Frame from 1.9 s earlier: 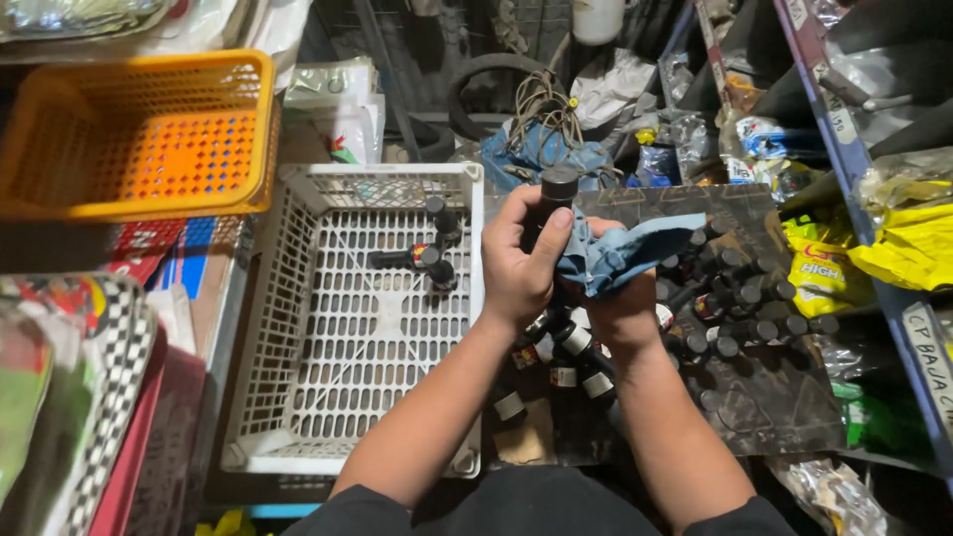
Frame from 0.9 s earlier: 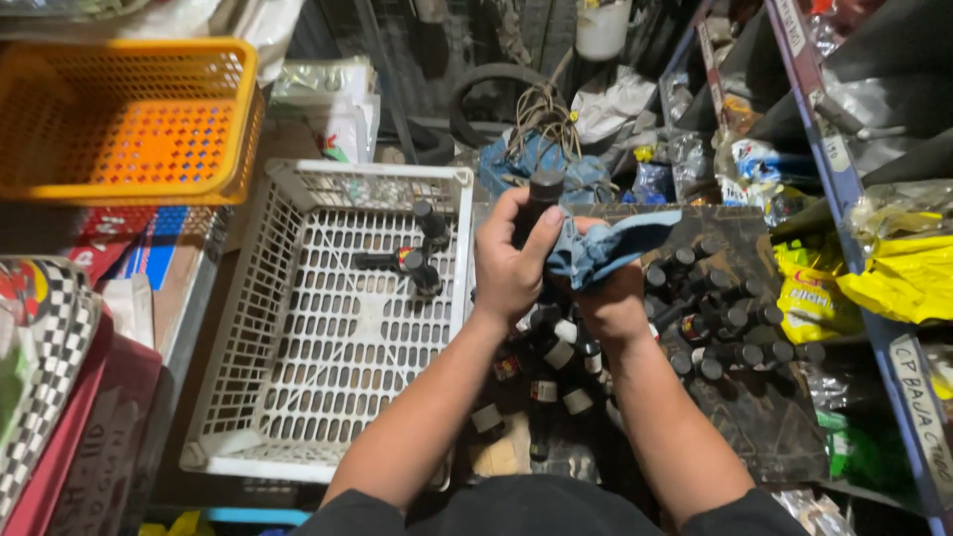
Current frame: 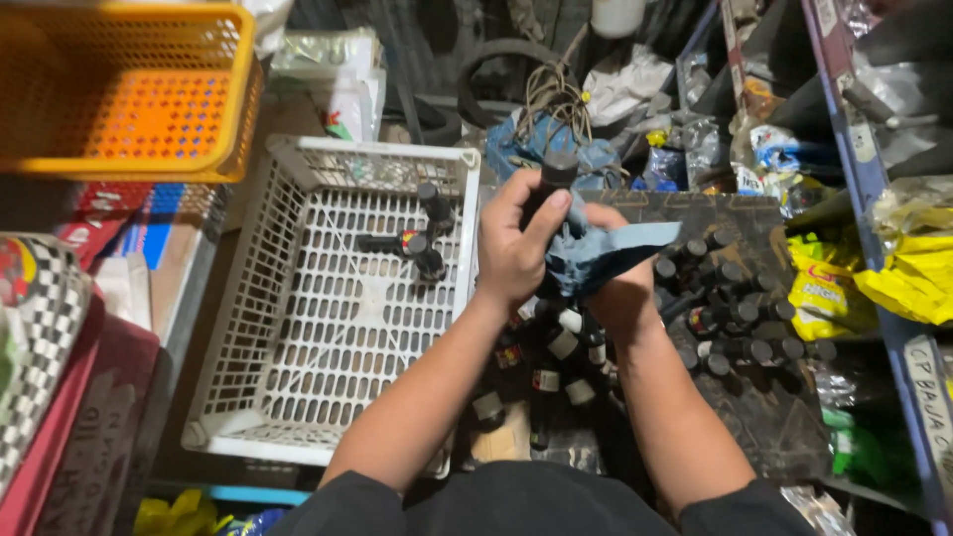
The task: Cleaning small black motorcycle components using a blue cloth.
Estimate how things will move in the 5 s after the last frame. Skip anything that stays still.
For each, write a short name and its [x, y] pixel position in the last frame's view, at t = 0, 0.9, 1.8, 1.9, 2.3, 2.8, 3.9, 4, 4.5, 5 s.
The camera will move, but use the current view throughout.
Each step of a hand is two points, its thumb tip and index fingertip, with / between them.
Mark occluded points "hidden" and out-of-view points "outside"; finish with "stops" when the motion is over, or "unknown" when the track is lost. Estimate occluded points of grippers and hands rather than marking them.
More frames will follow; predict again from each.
blue cloth: [599, 250] [595, 251] [575, 267] [565, 264] [606, 262] [650, 273] [551, 281] [550, 286] [580, 277] [527, 286]
small black bottle-shaped part with label: [551, 191] [517, 206] [431, 208] [432, 209] [524, 228] [659, 256] [393, 221] [390, 230] [456, 223] [467, 207]
left hand: [565, 190]/[568, 194] [541, 201]/[548, 201] [507, 202]/[516, 203] [510, 209]/[516, 208] [554, 208]/[566, 205] [622, 222]/[624, 225] [477, 212]/[499, 185] [482, 215]/[510, 218] [538, 220]/[518, 216] [544, 213]/[516, 198]
right hand: [572, 260]/[580, 216] [533, 273]/[544, 228] [536, 263]/[541, 239] [534, 265]/[538, 243] [536, 317]/[559, 245] [593, 309]/[603, 252] [497, 318]/[508, 234] [496, 317]/[506, 233] [543, 305]/[536, 213] [523, 273]/[530, 217]

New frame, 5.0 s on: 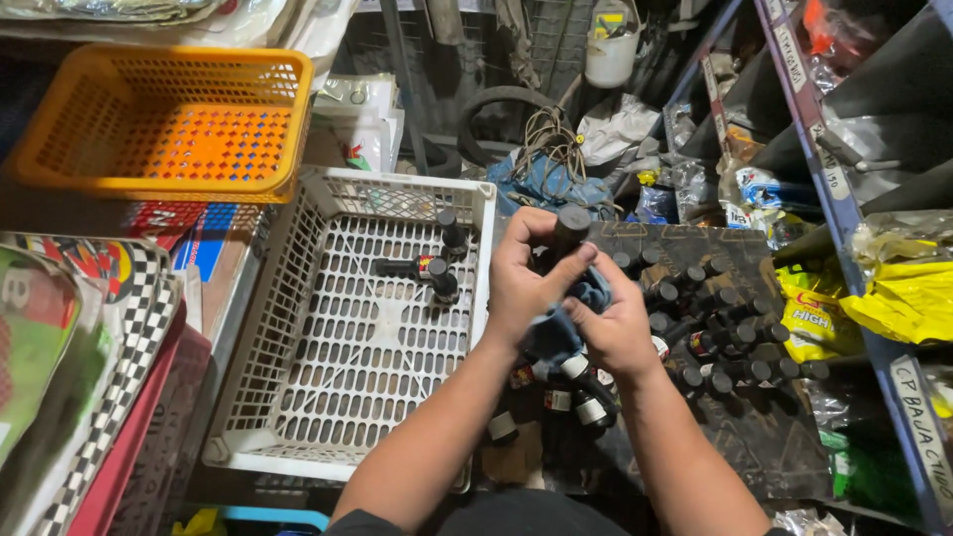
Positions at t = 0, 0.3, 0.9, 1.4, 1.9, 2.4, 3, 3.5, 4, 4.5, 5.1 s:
blue cloth: [566, 316] [579, 311] [563, 340] [563, 323] [549, 329] [454, 355] [584, 348] [621, 326] [620, 306] [618, 293] [588, 312]
small black bottle-shaped part with label: [563, 246] [570, 251] [550, 293] [543, 295] [494, 354] [385, 339] [415, 351] stops
small black bottle-shaped part with label: hidden hidden hidden hidden hidden hidden hidden [606, 278] [621, 260] [597, 254] [582, 257]
left hand: [591, 249]/[564, 235] [574, 243]/[591, 239] [588, 272]/[579, 265] [571, 258]/[568, 269] [565, 285]/[562, 269] [430, 318]/[425, 281] [573, 309]/[573, 288] [610, 291]/[595, 269] [610, 266]/[617, 223] [595, 254]/[608, 232] [575, 261]/[593, 237]
right hand: [563, 303]/[568, 252] [571, 299]/[581, 252] [560, 319]/[571, 286] [579, 296]/[582, 302] [553, 301]/[556, 290] [424, 310]/[424, 288] [579, 304]/[585, 286] [622, 292]/[623, 262] [614, 334]/[641, 247] [596, 307]/[619, 265] [566, 324]/[590, 300]

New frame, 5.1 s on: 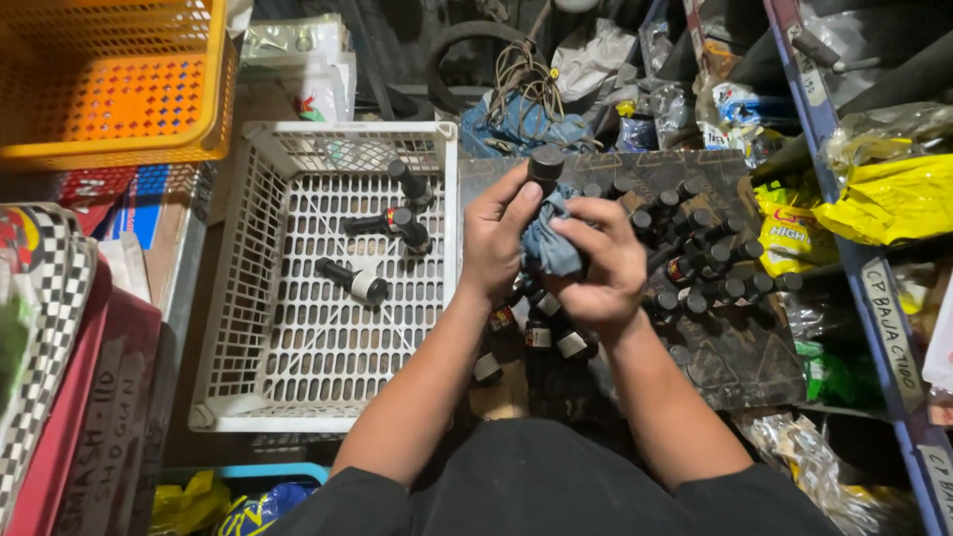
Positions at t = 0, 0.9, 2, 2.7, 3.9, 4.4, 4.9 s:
blue cloth: [551, 238] [567, 264] [582, 250] [574, 254] [568, 228] [568, 233] [539, 245]
small black bottle-shaped part with label: [541, 182] [567, 190] [539, 204] [533, 177] [548, 172] [536, 180] [526, 187]
left hand: [534, 186]/[551, 160] [565, 192]/[587, 182] [567, 208]/[540, 189] [574, 182]/[558, 155] [544, 173]/[570, 171] [546, 183]/[540, 189] [515, 181]/[555, 179]
right hand: [531, 253]/[552, 225] [582, 283]/[563, 259] [551, 269]/[573, 218] [550, 260]/[557, 240] [566, 233]/[559, 215] [545, 259]/[559, 238] [517, 278]/[525, 256]

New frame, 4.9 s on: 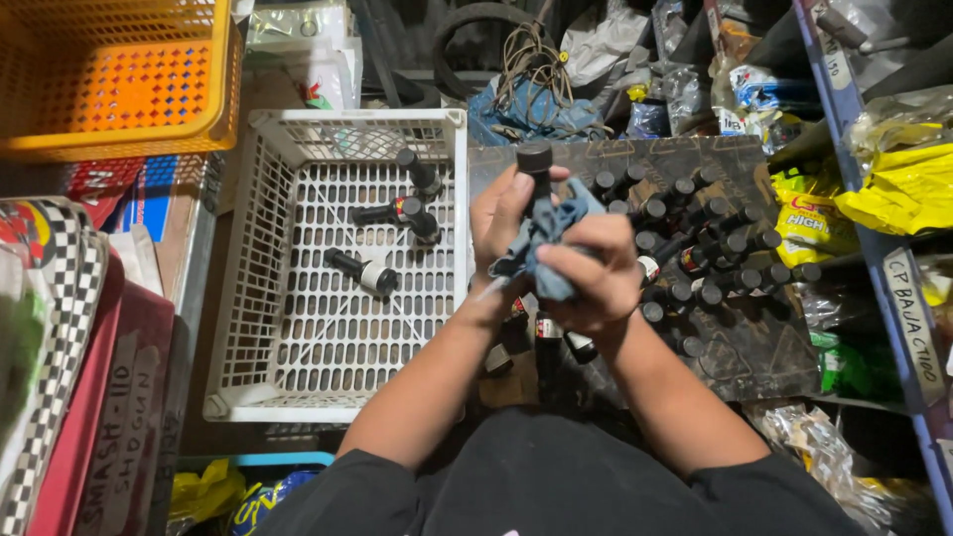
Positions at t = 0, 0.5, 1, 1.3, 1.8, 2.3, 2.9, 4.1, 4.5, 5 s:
blue cloth: [548, 238] [566, 242] [582, 224] [580, 238] [584, 234] [614, 229] [636, 237] [551, 201] [476, 238] [443, 236]
small black bottle-shaped part with label: hidden hidden [534, 202] [499, 220] [530, 188] [561, 202] [574, 200] [408, 220] [128, 352] [355, 277]
left hand: [524, 172]/[564, 170] [526, 172]/[550, 162] [554, 191]/[562, 168] [556, 216]/[564, 179] [558, 187]/[580, 178] [593, 198]/[588, 184] [612, 190]/[624, 163] [534, 178]/[525, 157] [441, 218]/[410, 196] [432, 246]/[433, 231]
right hand: [526, 272]/[534, 249] [557, 271]/[566, 232] [582, 225]/[562, 215] [571, 225]/[564, 226] [573, 252]/[585, 202] [575, 215]/[607, 177] [642, 246]/[634, 198] [548, 230]/[547, 191] [473, 201]/[471, 208] [426, 243]/[429, 229]

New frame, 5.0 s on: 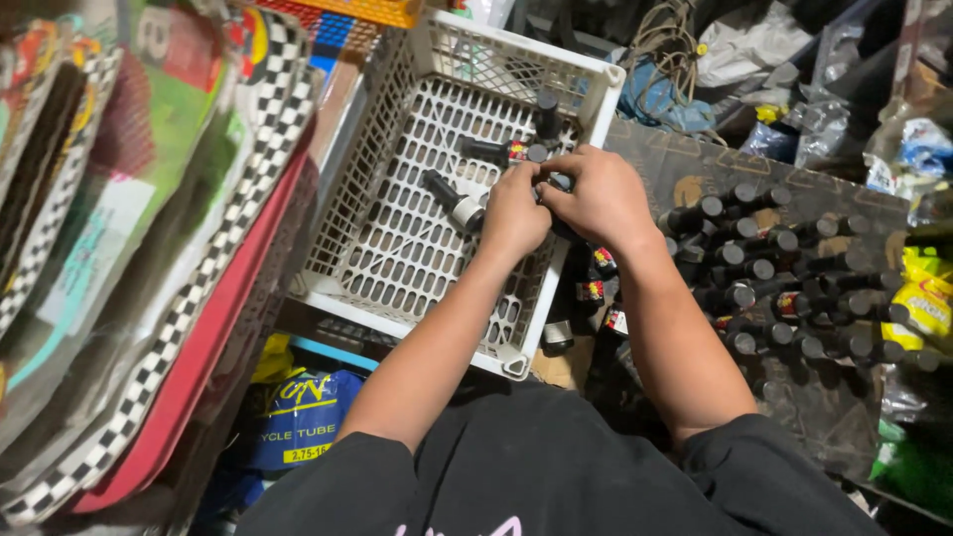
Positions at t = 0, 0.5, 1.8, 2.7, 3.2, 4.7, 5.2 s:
blue cloth: [560, 186] [723, 214] [742, 200] [804, 161] [766, 183] [809, 197] [804, 211]
small black bottle-shaped part with label: [542, 194] [565, 188] stops
small black bottle-shaped part with label: hidden hidden [761, 136] [769, 173] [754, 126] [773, 174] [781, 166]
left hand: [537, 193]/[542, 178] [700, 217]/[707, 201] [743, 127]/[767, 71] [734, 162]/[780, 118] [765, 129]/[750, 111] [771, 172]/[782, 179] [767, 167]/[790, 166]
right hand: [542, 188]/[546, 174] [709, 215]/[729, 190] [704, 255]/[733, 206] [809, 170]/[836, 158] [724, 232]/[799, 171] [797, 184]/[816, 181] [795, 222]/[801, 193]

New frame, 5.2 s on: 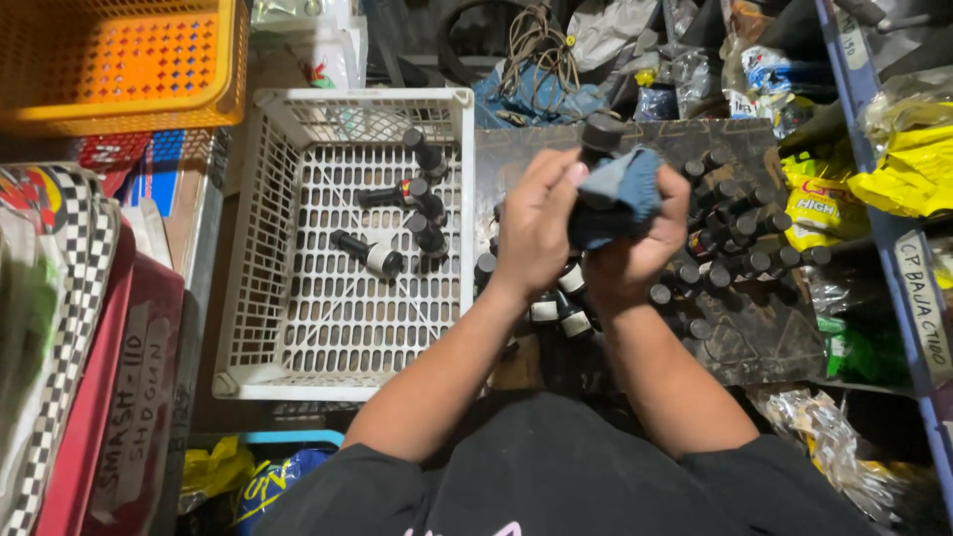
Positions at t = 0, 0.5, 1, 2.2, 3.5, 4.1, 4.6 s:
blue cloth: [618, 197] [613, 207] [602, 224] [552, 239] [604, 184] [613, 161] [588, 206]
small black bottle-shaped part with label: [594, 161] [581, 165] [563, 159] [534, 151] [572, 168] [581, 168] [574, 143]
left hand: [582, 167]/[604, 157] [591, 187]/[571, 154] [575, 171]/[556, 152] [515, 150]/[534, 136] [573, 185]/[564, 150] [602, 192]/[567, 137] [568, 154]/[566, 135]
right hand: [607, 211]/[618, 179] [590, 210]/[606, 198] [610, 247]/[598, 220] [542, 246]/[564, 224] [563, 184]/[611, 158] [597, 175]/[612, 175] [563, 268]/[578, 235]

